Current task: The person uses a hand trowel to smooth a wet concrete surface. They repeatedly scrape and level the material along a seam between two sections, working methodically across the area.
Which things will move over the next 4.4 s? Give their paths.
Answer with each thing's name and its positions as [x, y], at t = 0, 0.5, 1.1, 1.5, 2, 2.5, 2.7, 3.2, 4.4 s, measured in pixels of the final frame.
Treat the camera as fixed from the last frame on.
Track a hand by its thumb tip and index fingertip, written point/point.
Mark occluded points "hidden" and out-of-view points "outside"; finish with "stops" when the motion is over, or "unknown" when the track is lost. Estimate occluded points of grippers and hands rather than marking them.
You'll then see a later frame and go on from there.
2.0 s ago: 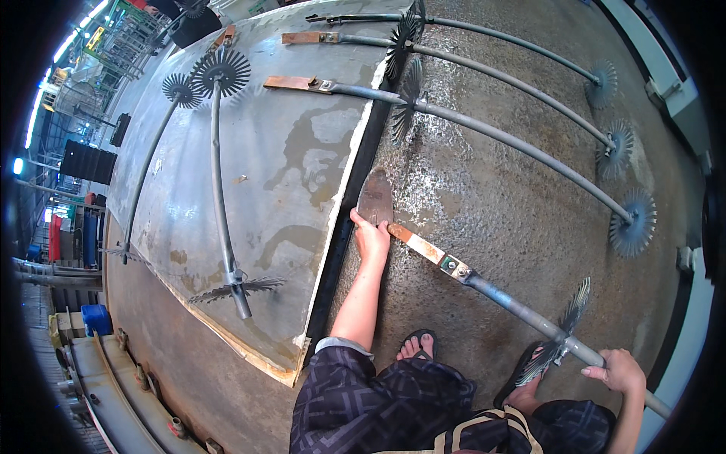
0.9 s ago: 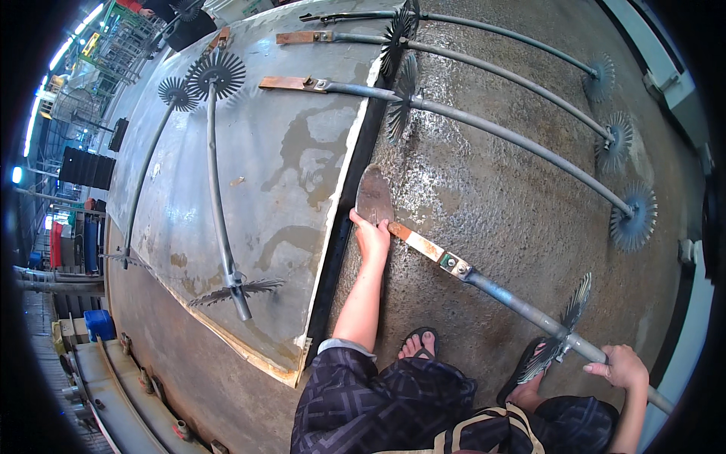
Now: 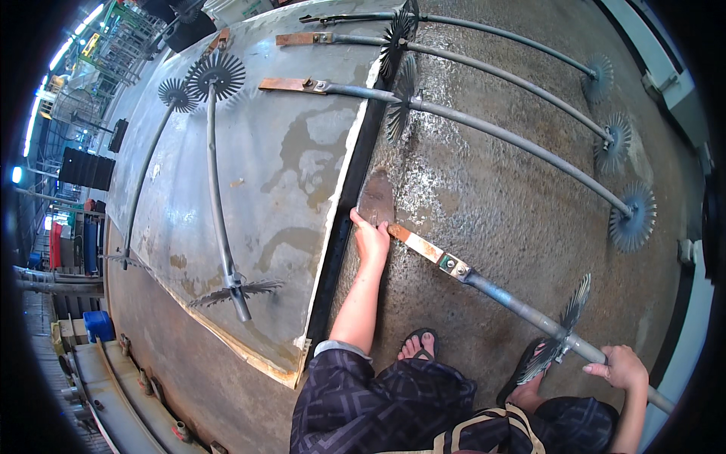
broad steel blade with wooden handle: [375, 203] [376, 204] [370, 204] [385, 222] [386, 225] [389, 225] [393, 226] [375, 206] [383, 213]
left hand: [382, 221]/[351, 209] [385, 223]/[353, 211] [379, 227]/[348, 209] [374, 240]/[359, 209] [369, 237]/[360, 207] [370, 239]/[364, 211] [370, 237]/[363, 210] [383, 227]/[352, 208] [387, 233]/[356, 218]

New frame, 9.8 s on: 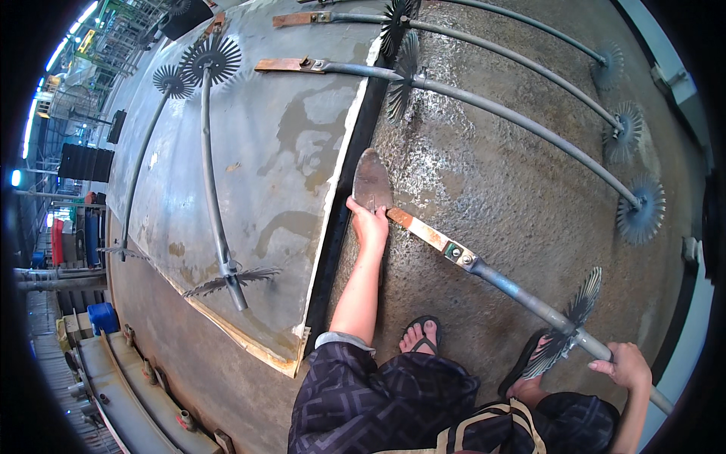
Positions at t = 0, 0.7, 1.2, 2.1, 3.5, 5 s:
broad steel blade with wooden handle: [372, 186] [372, 184] [373, 186] [376, 189] [369, 196] [382, 204]
left hand: [381, 208]/[350, 197] [384, 207]/[352, 197] [385, 208]/[353, 198] [381, 209]/[350, 199] [374, 217]/[346, 202] [369, 220]/[361, 197]

